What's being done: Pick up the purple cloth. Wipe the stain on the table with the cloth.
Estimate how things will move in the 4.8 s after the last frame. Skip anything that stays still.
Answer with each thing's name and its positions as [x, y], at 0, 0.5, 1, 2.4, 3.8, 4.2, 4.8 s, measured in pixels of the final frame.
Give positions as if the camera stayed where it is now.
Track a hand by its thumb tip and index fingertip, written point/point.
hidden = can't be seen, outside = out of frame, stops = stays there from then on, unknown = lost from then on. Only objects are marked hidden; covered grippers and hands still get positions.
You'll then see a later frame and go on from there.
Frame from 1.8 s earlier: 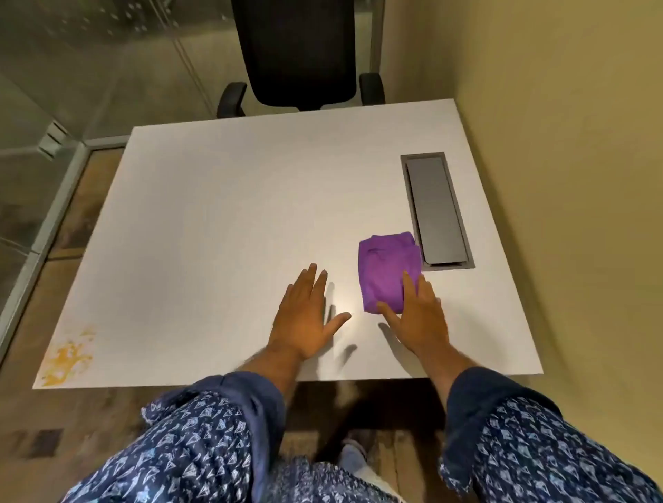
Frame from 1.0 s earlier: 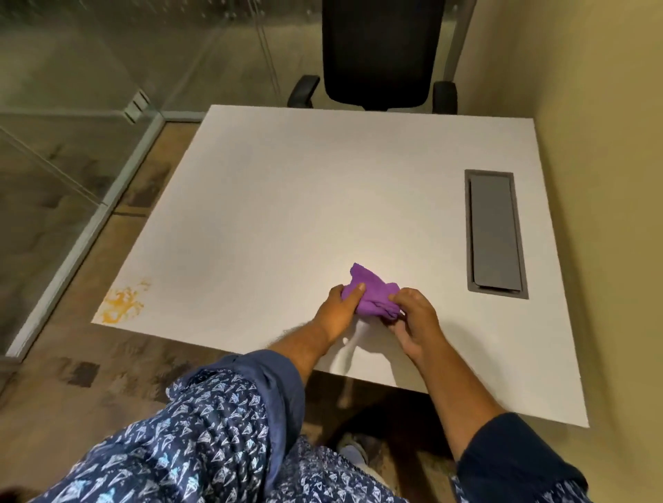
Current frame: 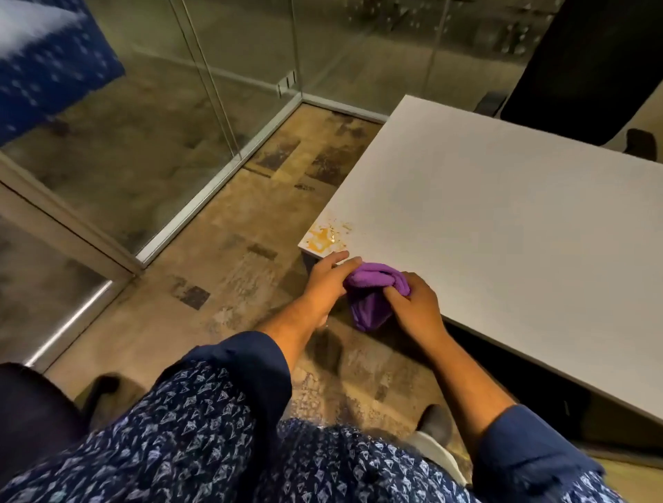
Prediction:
purple cloth: [373, 294] [396, 271] [405, 240] [377, 254] [385, 256] [384, 247] [399, 238]
left hand: [359, 260]/[355, 255] [317, 241]/[319, 239] [331, 178]/[333, 176] [368, 201]/[384, 199] stops
right hand: [386, 282]/[381, 291] [401, 250]/[407, 247] [424, 219]/[421, 222] [372, 245]/[382, 251] [376, 272]/[403, 280] [377, 270]/[389, 266] [410, 239]/[442, 235]

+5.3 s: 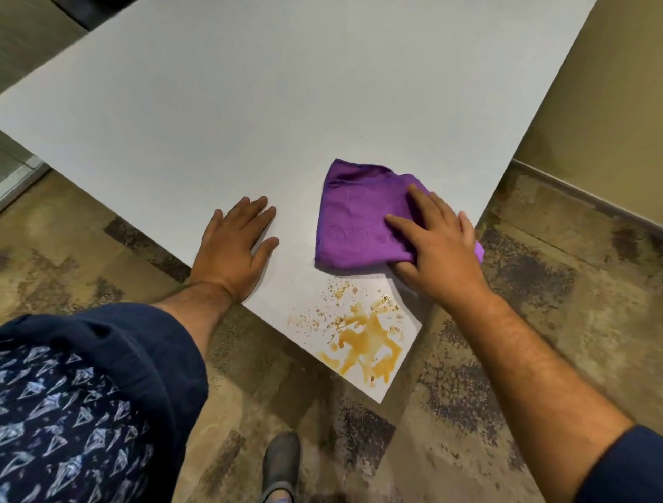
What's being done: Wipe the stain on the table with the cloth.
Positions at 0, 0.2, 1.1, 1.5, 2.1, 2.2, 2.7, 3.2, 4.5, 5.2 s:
purple cloth: [375, 220] [365, 205] [384, 256] [366, 285] [351, 308] [353, 314] [369, 286] [388, 259] [343, 323] [345, 291]
left hand: [271, 236]/[268, 208] [271, 236]/[267, 207] [271, 236]/[268, 208] [270, 236]/[268, 207] [272, 239]/[271, 211] [272, 238]/[271, 210] [282, 245]/[269, 211] [276, 243]/[270, 213] [267, 238]/[275, 224] [265, 243]/[274, 223]
right hand: [392, 259]/[389, 219] [410, 207]/[402, 217] [364, 211]/[383, 254] [339, 272]/[333, 249] [311, 349]/[302, 307] [320, 359]/[310, 318] [352, 302]/[354, 267] [372, 271]/[377, 244] [314, 336]/[308, 303] [337, 276]/[346, 248]

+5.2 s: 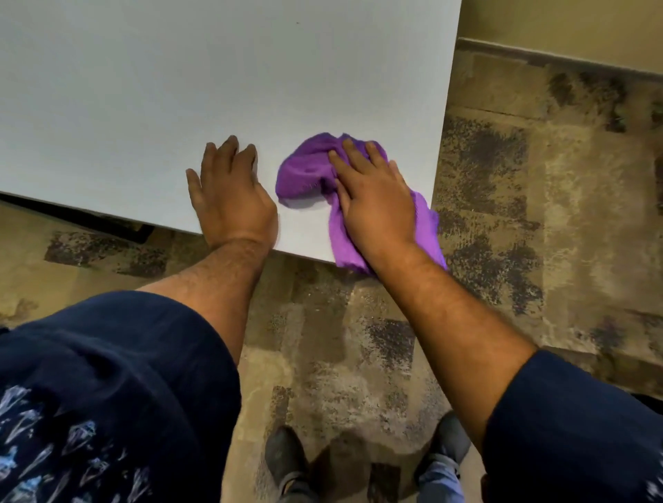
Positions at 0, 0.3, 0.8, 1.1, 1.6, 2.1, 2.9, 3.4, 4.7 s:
purple cloth: [347, 192] [353, 252] [390, 176] [387, 221] [378, 228] [374, 200] [429, 295] [452, 307] [415, 223]
left hand: [244, 174]/[243, 151] [243, 170]/[242, 153] [246, 173]/[246, 152] [249, 177]/[253, 156] [246, 178]/[251, 154] [246, 179]/[250, 153] [258, 178]/[266, 156] [364, 202]/[367, 167] [393, 173]/[398, 139]
right hand: [334, 177]/[331, 147] [320, 262]/[309, 230] [404, 168]/[391, 153] [342, 223]/[322, 197] [358, 223]/[345, 193] [346, 202]/[332, 178] [457, 288]/[439, 268] [461, 295]/[468, 277] [424, 254]/[424, 219]

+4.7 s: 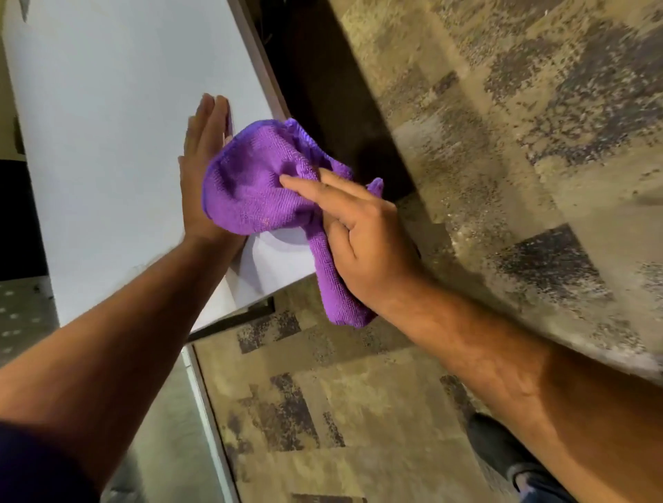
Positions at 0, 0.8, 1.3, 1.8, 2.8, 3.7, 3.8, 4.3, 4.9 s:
purple cloth: [285, 197] [381, 215] [370, 272] [343, 284] [331, 266] [392, 305] [387, 285] [329, 224] [296, 221]
left hand: [250, 157]/[231, 118] [231, 140]/[217, 103] [227, 150]/[225, 118] [191, 266]/[181, 227] [188, 266]/[181, 229] [184, 266]/[177, 228] stops
right hand: [337, 215]/[296, 180] [404, 210]/[379, 169] [385, 270]/[353, 252] [356, 288]/[355, 270] [337, 296]/[337, 292] [395, 307]/[390, 301] [405, 288]/[394, 291] [341, 196]/[356, 188] [264, 226]/[311, 186]

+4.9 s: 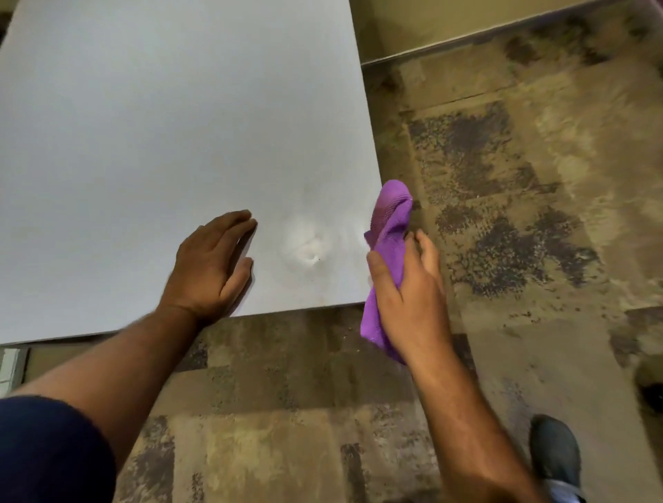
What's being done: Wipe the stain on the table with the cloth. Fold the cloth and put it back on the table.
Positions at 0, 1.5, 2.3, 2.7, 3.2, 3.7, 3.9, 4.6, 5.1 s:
purple cloth: [385, 259] [349, 271] [330, 155] [509, 40] outside outside outside outside outside
left hand: [247, 257]/[249, 220] [243, 261]/[241, 220] [333, 110]/[353, 112] outside outside outside/[362, 20] outside outside outside
right hand: [375, 254]/[394, 241] [403, 301]/[358, 278] [339, 10]/[309, 65] outside outside outside outside outside outside

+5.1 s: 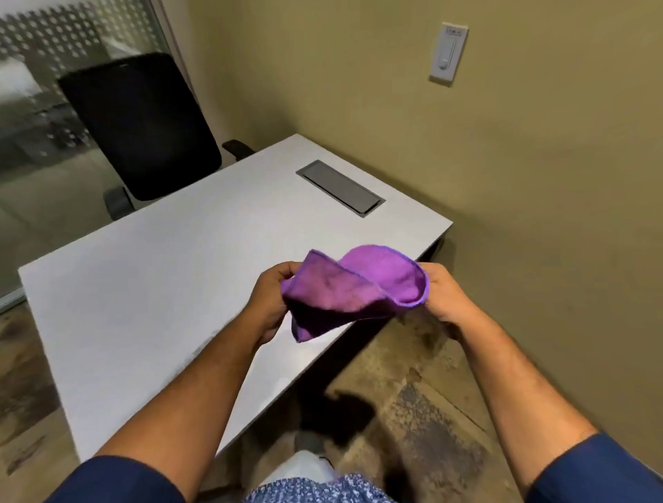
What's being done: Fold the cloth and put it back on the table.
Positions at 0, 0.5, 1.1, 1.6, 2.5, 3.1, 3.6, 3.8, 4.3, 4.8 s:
purple cloth: [350, 288] [380, 216] [376, 176] [374, 177] [374, 190] [366, 194] [359, 210] [357, 220] [358, 204] [358, 215]
left hand: [305, 287]/[311, 279] [350, 200]/[359, 189] [343, 180]/[345, 168] [353, 175]/[357, 177] [359, 177]/[367, 186] [357, 180]/[350, 186] [365, 217]/[334, 214] [367, 234]/[350, 217] [358, 208]/[352, 206] [361, 228]/[355, 222]
right hand: [401, 293]/[393, 294] [429, 198]/[414, 191] [400, 152]/[403, 143] [393, 151]/[382, 162] [375, 185]/[364, 176] [373, 194]/[363, 193] [367, 212]/[360, 195] [374, 227]/[357, 211] [371, 213]/[373, 208] [369, 221]/[378, 219]

